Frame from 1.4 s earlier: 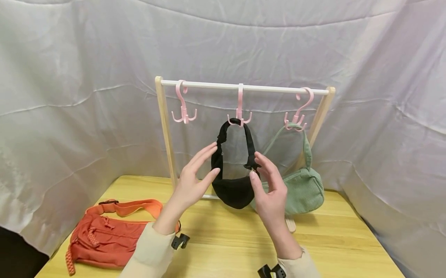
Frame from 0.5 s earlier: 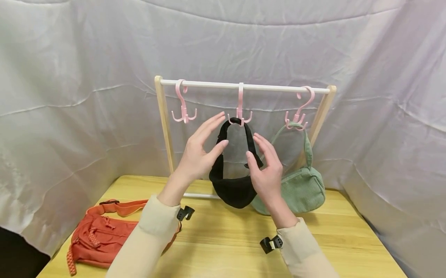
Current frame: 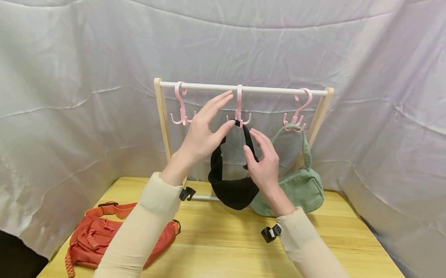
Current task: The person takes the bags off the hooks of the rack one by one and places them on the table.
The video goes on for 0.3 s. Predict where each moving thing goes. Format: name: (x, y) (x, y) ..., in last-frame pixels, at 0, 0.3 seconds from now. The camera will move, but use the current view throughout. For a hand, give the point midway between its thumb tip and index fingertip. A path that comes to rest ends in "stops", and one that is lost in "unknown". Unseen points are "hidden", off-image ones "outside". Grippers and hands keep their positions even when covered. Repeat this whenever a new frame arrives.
left hand: (235, 109) (237, 97)

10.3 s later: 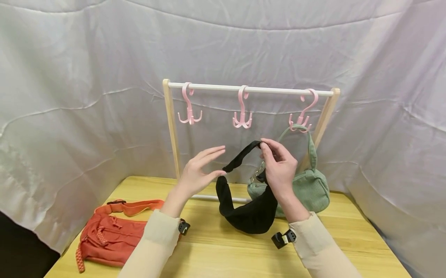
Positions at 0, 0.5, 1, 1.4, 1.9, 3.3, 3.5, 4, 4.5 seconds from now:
black crescent shoulder bag: (251, 215) (252, 216) (253, 217) (253, 219) (249, 222) (232, 218) stops
left hand: (227, 162) (227, 175) (226, 178) (226, 176) (224, 175) (217, 169) (217, 169) (214, 169) (212, 168)
right hand: (263, 141) (267, 143) (271, 147) (276, 151) (283, 155) (271, 181) (269, 184) (278, 190) (283, 200)

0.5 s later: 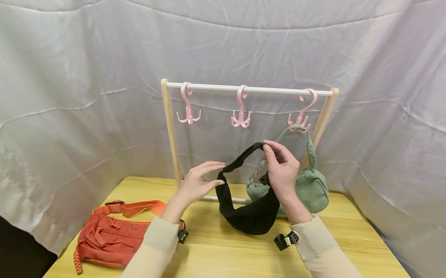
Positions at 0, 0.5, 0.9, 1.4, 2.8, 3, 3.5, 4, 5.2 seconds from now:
black crescent shoulder bag: (251, 217) (252, 218) (252, 220) (248, 222) (231, 218) (230, 218) (230, 219) (231, 220) (234, 226)
left hand: (226, 175) (225, 178) (225, 176) (223, 175) (216, 169) (216, 169) (213, 169) (211, 168) (201, 171)
right hand: (266, 143) (270, 147) (275, 151) (283, 155) (270, 182) (268, 184) (277, 190) (282, 200) (284, 204)

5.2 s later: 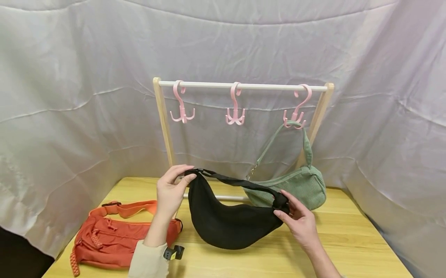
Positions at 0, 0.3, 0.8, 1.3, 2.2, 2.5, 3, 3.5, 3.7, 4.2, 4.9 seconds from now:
black crescent shoulder bag: (231, 225) (231, 226) (230, 227) (228, 227) (226, 239) (226, 243) (225, 246) stops
left hand: (196, 171) (195, 175) (196, 180) (193, 184) (191, 197) (190, 200) (188, 203) (187, 206) (187, 206) (187, 206) (191, 201)
right hand: (281, 201) (281, 202) (277, 202) (272, 197) (264, 204) (262, 207) (261, 212) (260, 217) (260, 218) (259, 218) (259, 214)

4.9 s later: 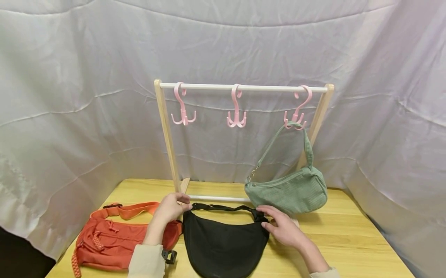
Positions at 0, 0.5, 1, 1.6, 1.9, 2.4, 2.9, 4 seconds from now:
left hand: (192, 203) (196, 197) (202, 190) (211, 181) (220, 180) (232, 175) (245, 163) (264, 142)
right hand: (260, 215) (261, 209) (268, 199) (282, 189) (286, 187) (298, 180) (312, 162) (320, 117)

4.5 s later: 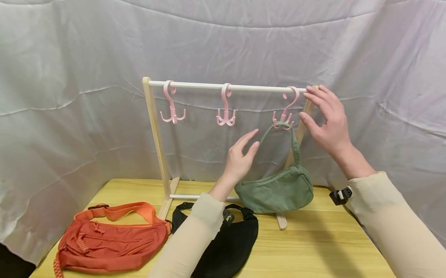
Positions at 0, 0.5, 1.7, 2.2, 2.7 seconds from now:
left hand: (260, 136) (265, 136) (271, 131) (270, 129) (270, 124)
right hand: (304, 103) (296, 95) (293, 96) stops

